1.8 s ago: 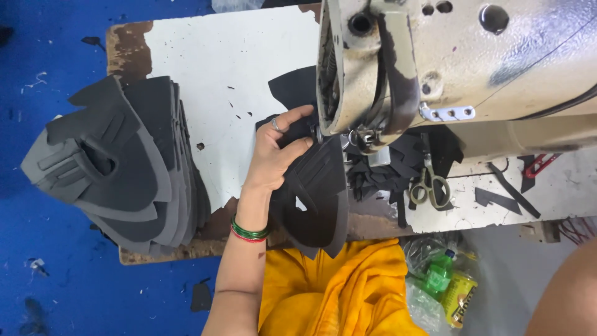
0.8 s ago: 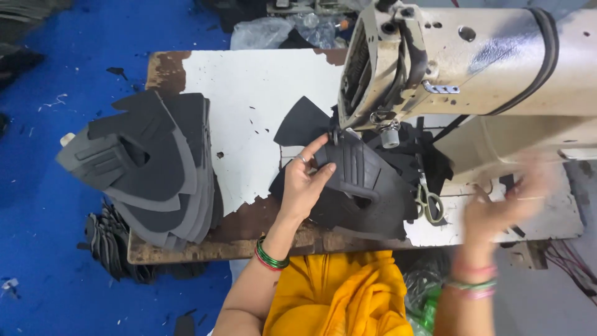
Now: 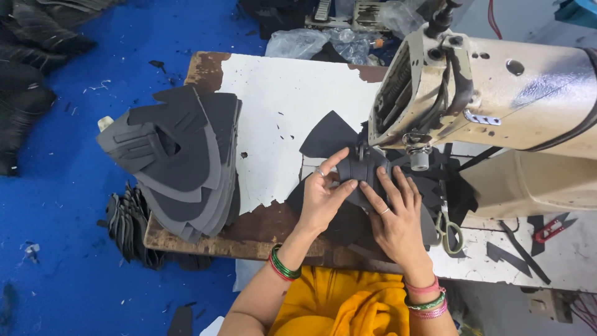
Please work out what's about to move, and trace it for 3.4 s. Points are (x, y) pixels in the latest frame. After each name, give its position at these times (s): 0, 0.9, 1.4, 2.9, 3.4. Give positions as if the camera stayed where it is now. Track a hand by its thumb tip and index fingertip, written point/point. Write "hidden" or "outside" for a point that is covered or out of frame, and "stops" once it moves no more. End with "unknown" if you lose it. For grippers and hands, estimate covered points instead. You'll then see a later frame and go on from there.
right hand: (374, 213)/(363, 183) (377, 206)/(364, 178) (379, 205)/(366, 179) (390, 215)/(366, 189) (392, 209)/(367, 183)

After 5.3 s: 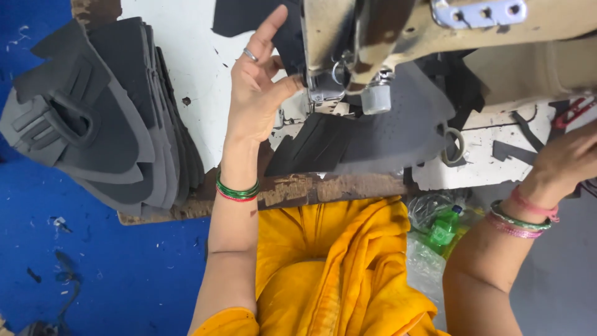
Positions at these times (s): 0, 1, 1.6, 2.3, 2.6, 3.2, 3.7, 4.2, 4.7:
dark grey shoe upper: (359, 126) (253, 91) stops
dark grey shoe upper: (76, 107) (76, 107) (76, 107) (76, 107) (76, 107) (95, 84) outside (354, 98) (399, 176)
small dark fabric strip: hidden hidden (412, 194) (251, 174) (159, 123) (51, 98) outside (51, 131) (166, 109)
left hand: (309, 84)/(286, 15) (269, 254)/(277, 261) (377, 242)/(379, 203) (257, 197)/(247, 177) (177, 139)/(165, 140) (118, 40)/(110, 42) outside (102, 145)/(101, 159) (232, 145)/(230, 142)
right hand: outside/(590, 116) (439, 88)/(470, 60) (416, 183)/(426, 180) (310, 152)/(312, 115) (320, 147)/(322, 116) (311, 181)/(307, 173) (320, 186)/(317, 168) (340, 170)/(353, 173) (436, 228)/(452, 205)

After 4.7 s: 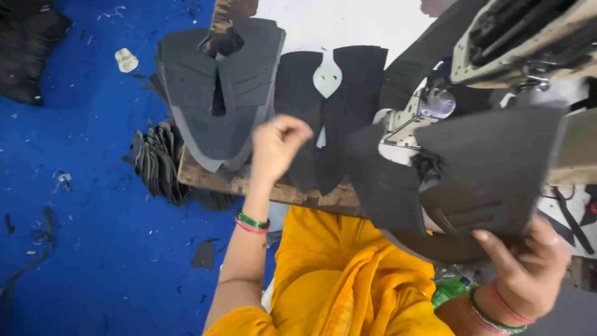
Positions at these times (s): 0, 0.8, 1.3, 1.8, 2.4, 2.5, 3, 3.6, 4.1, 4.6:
dark grey shoe upper: (457, 182) (502, 206) (526, 212) (526, 216) (428, 193) (395, 169) (396, 157) (404, 167) (401, 166) (398, 152)
dark grey shoe upper: (326, 112) (329, 103) (330, 107) (318, 79) (234, 87) stops
small dark fabric strip: (271, 86) (342, 104) hidden hidden (161, 126) (158, 135) (377, 162) (394, 172) (399, 166) (408, 146)
left hand: (306, 133)/(305, 131) (353, 110)/(341, 107) (373, 163)/(363, 155) (300, 114)/(309, 103) (174, 111)/(154, 113) (179, 123)/(183, 124) (367, 185)/(363, 179) (371, 193)/(362, 188) (374, 190)/(357, 169) (370, 180)/(363, 159)
right hand: (477, 237)/(495, 217) (516, 251)/(536, 234) (533, 253)/(561, 240) (538, 259)/(571, 250) (474, 227)/(490, 217) (438, 191)/(441, 176) (420, 181)/(426, 165) (414, 178)/(421, 146) (397, 178)/(404, 154) (405, 158)/(430, 138)

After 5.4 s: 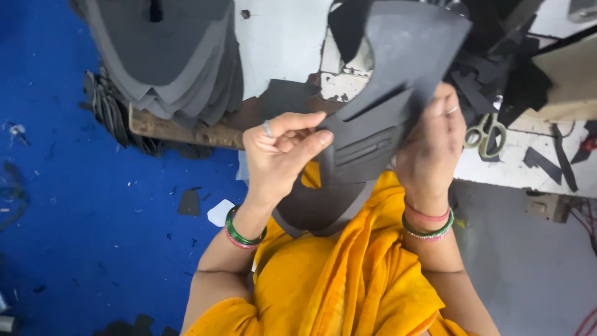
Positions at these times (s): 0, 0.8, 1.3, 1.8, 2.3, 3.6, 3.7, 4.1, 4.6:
dark grey shoe upper: (364, 126) (363, 138) (363, 140) (368, 143) (369, 144) (379, 133) (380, 120) (375, 108) (375, 106)
small dark fabric strip: (368, 117) (369, 130) (373, 133) (382, 134) (383, 139) (407, 111) (414, 97) (405, 84) (404, 85)
left hand: (326, 139)/(321, 116) (326, 144)/(324, 120) (330, 141)/(333, 117) (338, 148)/(343, 121) (336, 139)/(342, 120) (375, 103)/(384, 85) (380, 86)/(386, 70) (376, 69)/(378, 58) (374, 65)/(378, 57)
right hand: (418, 106)/(422, 105) (401, 125)/(438, 97) (404, 131)/(436, 96) (412, 129)/(444, 108) (409, 142)/(442, 116) (436, 123)/(467, 101) (440, 107)/(473, 85) (436, 89)/(465, 81) (435, 91)/(460, 84)

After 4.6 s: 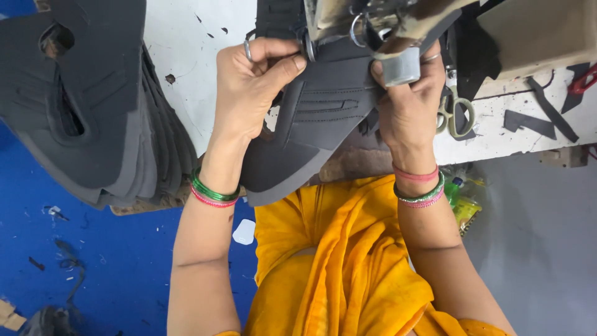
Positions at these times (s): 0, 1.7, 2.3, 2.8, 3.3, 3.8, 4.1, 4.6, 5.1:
dark grey shoe upper: (317, 103) (244, 40) (245, 38) (233, 36) (230, 36) (222, 41) (227, 34) (227, 32) (237, 20)
left hand: (300, 62)/(301, 52) (311, 66)/(281, 12) (306, 75)/(277, 24) (302, 71)/(269, 18) (297, 72)/(267, 19) (297, 67)/(268, 13) (266, 74)/(263, 44) (296, 78)/(267, 15) (296, 68)/(264, 7)
right hand: (379, 68)/(402, 53) outside unknown

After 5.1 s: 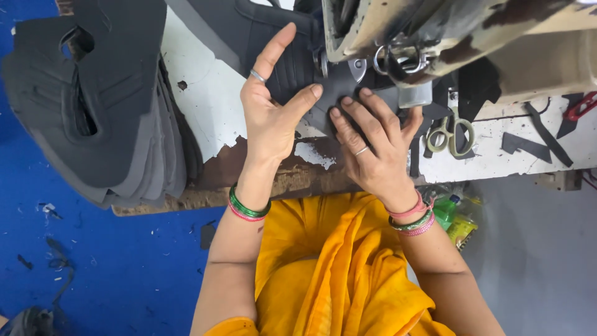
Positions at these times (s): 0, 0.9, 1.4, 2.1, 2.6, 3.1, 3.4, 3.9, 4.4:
dark grey shoe upper: (289, 51) (295, 25) (276, 126) (276, 126) (276, 126) (276, 126) (309, 116) (324, 120) (330, 119)
scissors with olive handles: (451, 124) (451, 124) (450, 139) (494, 141) (361, 169) (398, 166) (457, 110) (459, 116) (459, 116)
left hand: (319, 90)/(295, 35) (310, 68)/(294, 0) (351, 275)/(369, 266) (307, 33)/(313, 17) (214, 63)/(179, 69) outside (323, 87)/(318, 60) (312, 89)/(304, 65) (307, 81)/(296, 60)
right hand: (342, 130)/(333, 112) (334, 110)/(328, 82) (448, 147)/(470, 127) (507, 171)/(477, 156) (412, 186)/(346, 187) (375, 184)/(389, 163) (446, 128)/(467, 113) (322, 160)/(333, 125) (333, 148)/(340, 107)

